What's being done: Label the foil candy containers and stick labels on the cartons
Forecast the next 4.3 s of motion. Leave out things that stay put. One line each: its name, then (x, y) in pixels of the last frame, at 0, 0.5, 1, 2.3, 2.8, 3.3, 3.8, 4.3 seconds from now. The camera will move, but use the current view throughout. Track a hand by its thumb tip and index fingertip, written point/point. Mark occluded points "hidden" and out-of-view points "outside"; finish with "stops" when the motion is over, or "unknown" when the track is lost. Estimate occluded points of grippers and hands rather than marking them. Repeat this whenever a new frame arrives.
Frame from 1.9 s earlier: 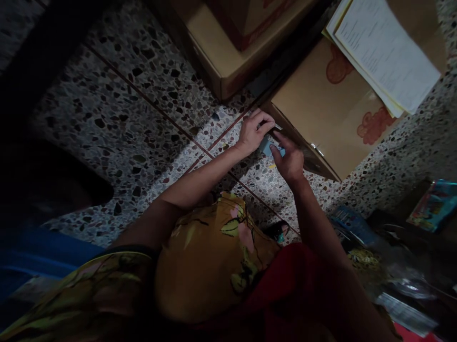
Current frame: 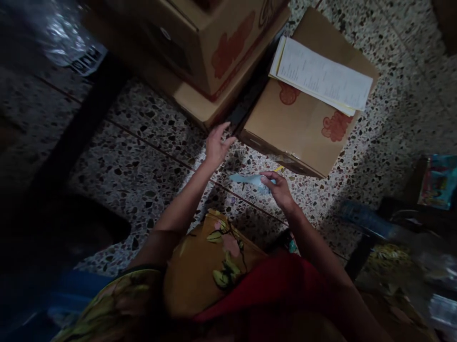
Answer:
blue backing strip of labels: (253, 181) (244, 186) (249, 182) (246, 180) (234, 169) (266, 160) (311, 161) (241, 175)
left hand: (241, 139)/(238, 131) (238, 173)/(236, 175) (247, 177)/(247, 175) (239, 174)/(240, 174) (221, 160)/(220, 164) (244, 113)/(236, 108) (316, 121)/(295, 120) (230, 151)/(225, 151)
right hand: (259, 178)/(259, 176) (248, 185)/(246, 179) (248, 177)/(249, 173) (243, 176)/(240, 174) (237, 169)/(238, 158) (268, 134)/(262, 139) (317, 133)/(297, 136) (229, 155)/(239, 158)

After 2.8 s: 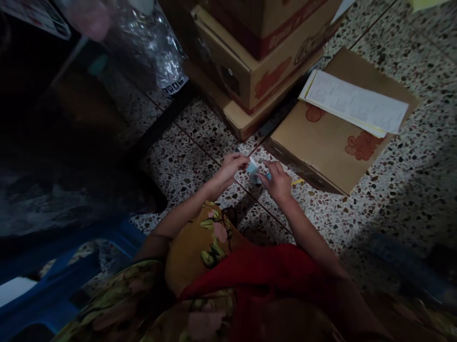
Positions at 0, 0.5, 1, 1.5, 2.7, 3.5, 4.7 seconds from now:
blue backing strip of labels: (256, 172) (284, 162) (319, 163) (262, 174) (223, 149) (216, 140) (229, 146)
small white printed label: hidden hidden hidden hidden hidden (213, 120) (205, 90)
left hand: (248, 161)/(246, 165) (272, 124)/(266, 122) (321, 131)/(307, 130) (256, 153)/(252, 153) (222, 129)/(222, 132) (209, 114)/(211, 118) (205, 88)/(202, 90)
right hand: (259, 172)/(262, 164) (287, 141)/(284, 146) (322, 140)/(310, 144) (255, 156)/(262, 161) (218, 132)/(226, 138) (210, 123)/(218, 127) (228, 127)/(236, 129)

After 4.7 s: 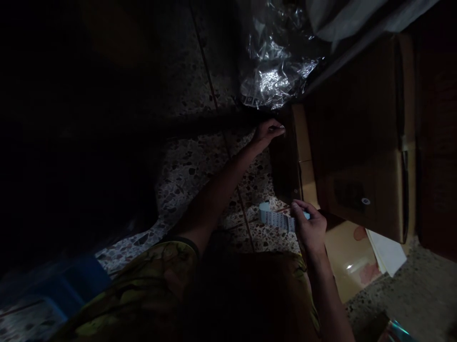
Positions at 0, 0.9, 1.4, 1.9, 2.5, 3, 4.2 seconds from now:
blue backing strip of labels: (278, 219) (286, 229) (291, 237) (283, 232) (281, 236) (279, 234) (279, 228)
left hand: (284, 130)/(281, 129) (283, 152)/(272, 141) (299, 238)/(296, 229) (277, 235)/(286, 220) (284, 220)/(285, 218) (283, 222)/(285, 218) (277, 214)/(277, 211)

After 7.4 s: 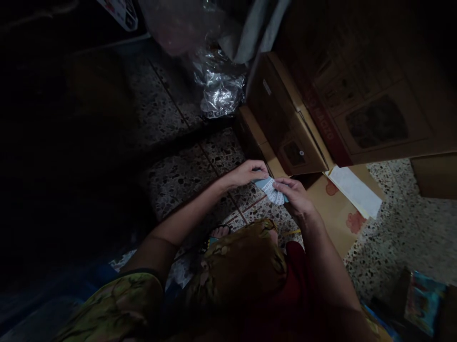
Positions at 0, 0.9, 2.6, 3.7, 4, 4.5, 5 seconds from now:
blue backing strip of labels: (271, 190) (274, 187) (280, 190) (287, 190) (288, 198) (282, 195) (284, 195)
left hand: (271, 177)/(266, 178) (271, 176)/(270, 171) outside (351, 34)/outside (290, 183)/(288, 180) (278, 183)/(271, 186) (281, 184)/(274, 186)
right hand: (272, 185)/(271, 183) (272, 180)/(269, 178) (282, 183)/(282, 189) (290, 187)/(287, 187) (289, 192)/(285, 189) (283, 191)/(280, 191) (284, 191)/(282, 190)

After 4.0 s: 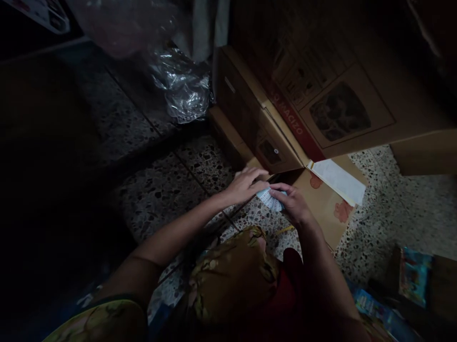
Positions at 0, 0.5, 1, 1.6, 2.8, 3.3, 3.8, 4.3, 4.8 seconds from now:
blue backing strip of labels: (269, 199) (263, 197) (264, 197) (272, 203) (278, 203) (276, 205) (298, 197) (296, 202) (301, 203)
left hand: (269, 183)/(267, 180) (257, 185)/(252, 188) (259, 185)/(254, 188) (273, 193)/(271, 195) unknown
right hand: (269, 193)/(267, 190) (263, 192)/(262, 192) (263, 193)/(262, 192) (268, 197)/(268, 196) (283, 198)/(281, 201) (280, 201)/(278, 203) (303, 193)/(299, 186) (301, 200)/(297, 194) (305, 192)/(302, 190)

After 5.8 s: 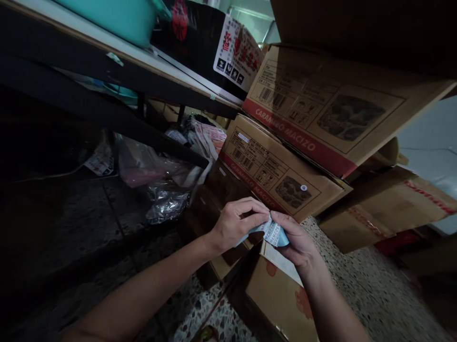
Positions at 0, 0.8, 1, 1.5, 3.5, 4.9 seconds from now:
blue backing strip of labels: (270, 233) (271, 228) (270, 231) (277, 216) (308, 206) (362, 249)
left hand: (270, 216)/(270, 218) (271, 215)/(268, 207) (273, 217)/(273, 211) (277, 188)/(275, 194) (286, 108)/(272, 90) (364, 230)/(362, 227)
right hand: (271, 213)/(265, 219) (272, 218)/(269, 219) (270, 218)/(267, 218) (282, 203)/(278, 210) (321, 203)/(315, 208) (365, 232)/(339, 232)

